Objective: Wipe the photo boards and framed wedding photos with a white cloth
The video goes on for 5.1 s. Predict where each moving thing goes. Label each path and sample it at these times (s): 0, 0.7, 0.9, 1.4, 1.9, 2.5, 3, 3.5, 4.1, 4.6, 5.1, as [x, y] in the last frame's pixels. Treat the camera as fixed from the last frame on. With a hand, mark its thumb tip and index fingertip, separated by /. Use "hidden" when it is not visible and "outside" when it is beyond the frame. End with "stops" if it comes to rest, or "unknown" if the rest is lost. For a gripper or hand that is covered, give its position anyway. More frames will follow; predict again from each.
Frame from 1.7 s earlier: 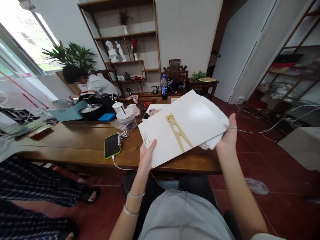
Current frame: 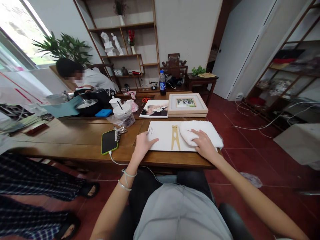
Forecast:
fluffy white cloth: [199, 133] [199, 132] [199, 132] [196, 126] [198, 135] [194, 126] [196, 137] [193, 136] [186, 130] [184, 138] [180, 127]
left hand: [158, 139]/[151, 136] [160, 134]/[161, 127] [157, 131]/[159, 126] [155, 131]/[157, 126] stops
right hand: [199, 145]/[191, 143] [198, 144]/[191, 142] [198, 144]/[190, 141] [191, 133]/[186, 129] [195, 146]/[188, 145] [192, 134]/[186, 133] [192, 146]/[186, 145] [187, 137]/[186, 139] [180, 139]/[174, 137] [182, 147]/[177, 148] [173, 135]/[168, 132]

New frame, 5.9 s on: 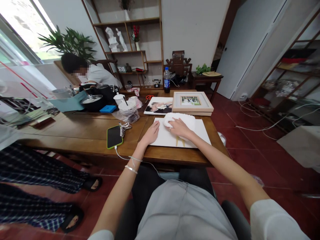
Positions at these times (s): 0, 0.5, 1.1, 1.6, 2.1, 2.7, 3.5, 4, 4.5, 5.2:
fluffy white cloth: [180, 122] [178, 142] [168, 118] [190, 120] [200, 122] [171, 141] [180, 121] [181, 146] [187, 120] [187, 143]
right hand: [169, 127]/[167, 127] [167, 156]/[162, 153] [164, 123]/[160, 120] [186, 123]/[182, 123] [195, 127]/[190, 125] [163, 155]/[159, 152] [175, 127]/[170, 125] [172, 161]/[166, 157] [182, 125]/[177, 122] [186, 157]/[178, 155]

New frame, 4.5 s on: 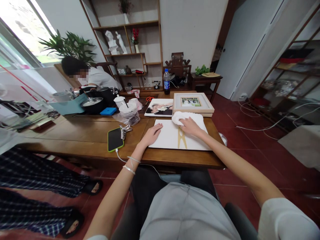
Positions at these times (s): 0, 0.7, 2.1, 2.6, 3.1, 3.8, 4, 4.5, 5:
fluffy white cloth: [189, 121] [189, 145] [202, 125] [205, 130] [206, 136] [206, 138] [209, 145] [194, 123] [198, 140]
right hand: [183, 126]/[178, 124] [188, 159]/[180, 157] [199, 132]/[194, 131] [200, 137]/[196, 138] [205, 144]/[198, 145] [202, 147]/[196, 149] [210, 157]/[203, 161] [186, 127]/[182, 127] [195, 151]/[187, 150]

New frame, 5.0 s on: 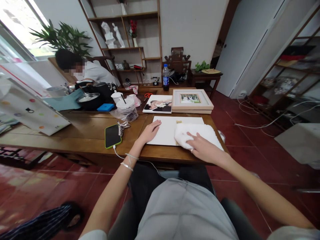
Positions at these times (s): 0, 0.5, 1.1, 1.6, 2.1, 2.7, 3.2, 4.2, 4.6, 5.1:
fluffy white cloth: [197, 137] [192, 123] [192, 133] [186, 125] [184, 126] [180, 128] [178, 126] [181, 121] [173, 138] [177, 125]
left hand: [160, 127]/[163, 123] [160, 127]/[163, 123] [160, 127]/[162, 123] [160, 127]/[163, 123] [160, 127]/[163, 123] [160, 127]/[163, 123] [159, 127]/[163, 123] [160, 127]/[163, 123] [156, 121]/[162, 122] [161, 128]/[163, 123]
right hand: [193, 148]/[185, 147] [186, 131]/[181, 129] [186, 146]/[178, 143] [182, 132]/[175, 131] [177, 137]/[171, 134] [173, 138]/[168, 135] [169, 136]/[164, 133] [172, 127]/[169, 125] [173, 155]/[166, 156] [185, 132]/[186, 135]

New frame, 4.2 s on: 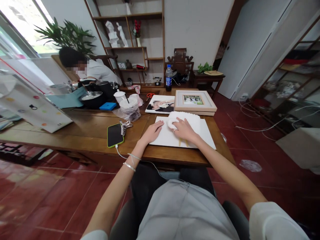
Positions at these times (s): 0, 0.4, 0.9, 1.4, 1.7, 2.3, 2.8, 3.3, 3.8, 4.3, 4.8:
fluffy white cloth: [184, 123] [176, 139] [180, 126] [175, 118] [196, 122] [202, 124] [178, 119] [197, 122] [211, 141] [206, 126] [204, 128]
left hand: [163, 127]/[166, 124] [159, 122]/[165, 123] [164, 129]/[166, 124] stops
right hand: [175, 128]/[172, 126] [176, 156]/[169, 157] [189, 133]/[189, 136] [171, 120]/[168, 120] [192, 123]/[189, 123] [195, 122]/[193, 122] [175, 126]/[171, 125] [192, 125]/[190, 124] [211, 152]/[207, 153] [205, 133]/[200, 133] [200, 137]/[195, 136]

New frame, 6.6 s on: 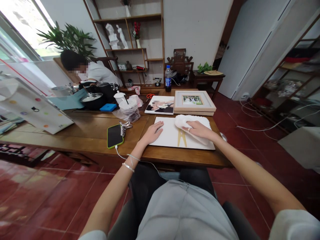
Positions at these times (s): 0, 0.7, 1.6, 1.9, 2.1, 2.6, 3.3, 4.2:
fluffy white cloth: [193, 125] [188, 142] [183, 124] [180, 138] [179, 133] [183, 121] [177, 132] [183, 120]
right hand: [186, 127]/[185, 130] [183, 154]/[177, 155] [175, 133]/[170, 131] [179, 150]/[174, 152] [181, 142]/[176, 143] [177, 129]/[172, 127] [187, 139]/[185, 143] [180, 124]/[178, 124]

